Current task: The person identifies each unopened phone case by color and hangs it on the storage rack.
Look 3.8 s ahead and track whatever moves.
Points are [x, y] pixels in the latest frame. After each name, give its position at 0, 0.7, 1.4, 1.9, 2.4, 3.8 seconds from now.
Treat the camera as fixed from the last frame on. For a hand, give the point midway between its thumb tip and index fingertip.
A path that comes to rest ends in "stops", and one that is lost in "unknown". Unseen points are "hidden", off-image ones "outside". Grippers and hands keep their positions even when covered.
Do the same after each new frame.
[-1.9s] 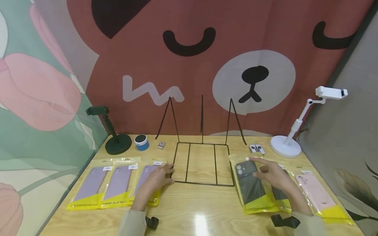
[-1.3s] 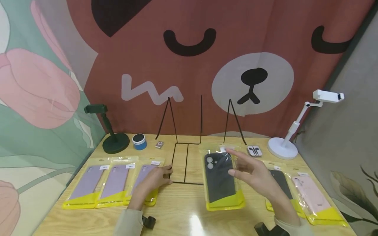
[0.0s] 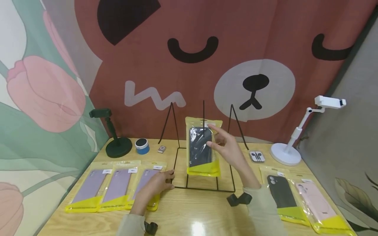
black phone case in yellow packet: [202, 147] [203, 123] stops
black phone case in yellow packet: [283, 194] [283, 194] [279, 193] [274, 193] [272, 192] [213, 179]
right hand: [209, 134] [231, 150] [281, 193] [273, 193] [274, 190] [228, 177]

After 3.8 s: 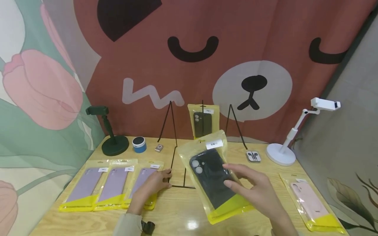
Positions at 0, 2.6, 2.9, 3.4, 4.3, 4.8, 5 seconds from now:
black phone case in yellow packet: [214, 178] [201, 131] stops
pink phone case in yellow packet: [310, 202] [302, 200] [298, 201] [268, 200] [251, 181] [239, 151] [235, 140]
right hand: [228, 176] [303, 200] [298, 196] [278, 192] [268, 176] [253, 147] [249, 137]

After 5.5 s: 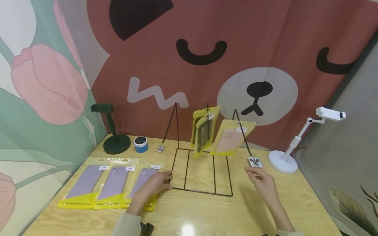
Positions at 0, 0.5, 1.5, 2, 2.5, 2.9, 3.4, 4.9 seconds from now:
purple phone case in yellow packet: [84, 182] [84, 182] [84, 182] [90, 183] [87, 184] [82, 183] [101, 177] [160, 176]
right hand: [248, 170] [228, 186] stops

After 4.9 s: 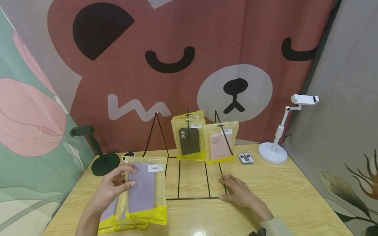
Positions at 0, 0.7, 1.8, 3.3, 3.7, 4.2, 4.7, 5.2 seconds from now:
purple phone case in yellow packet: [144, 190] [143, 189] [143, 183] [135, 196] [132, 199] [137, 192] stops
left hand: [136, 179] [137, 177] [139, 169] [132, 183] [130, 185] [134, 178] [133, 176] [135, 174]

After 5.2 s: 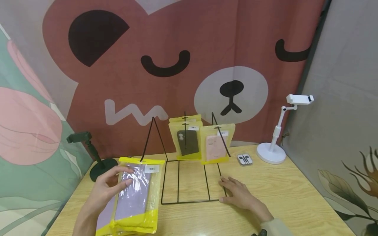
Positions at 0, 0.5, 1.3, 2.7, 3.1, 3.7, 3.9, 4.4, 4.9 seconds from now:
purple phone case in yellow packet: [136, 194] [131, 197] [135, 192] [157, 142] stops
purple phone case in yellow packet: [106, 215] [106, 215] [106, 215] [109, 209] [106, 210] [103, 209] [101, 202] [127, 208] [139, 203]
left hand: [132, 178] [129, 181] [133, 176] [119, 197] [113, 203] [104, 196] [103, 190] [122, 195] [134, 186]

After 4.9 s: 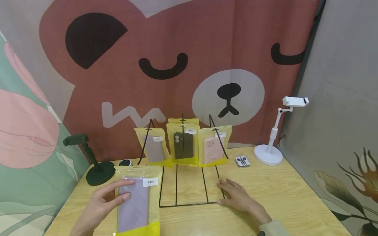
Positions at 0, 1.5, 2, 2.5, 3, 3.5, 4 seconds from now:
purple phone case in yellow packet: [136, 205] [153, 159] stops
purple phone case in yellow packet: [134, 210] [134, 210] [137, 210] [134, 210] [116, 214] [130, 212] hidden
left hand: [131, 189] [127, 178] [142, 200] [140, 198] [117, 202] [123, 204] unknown

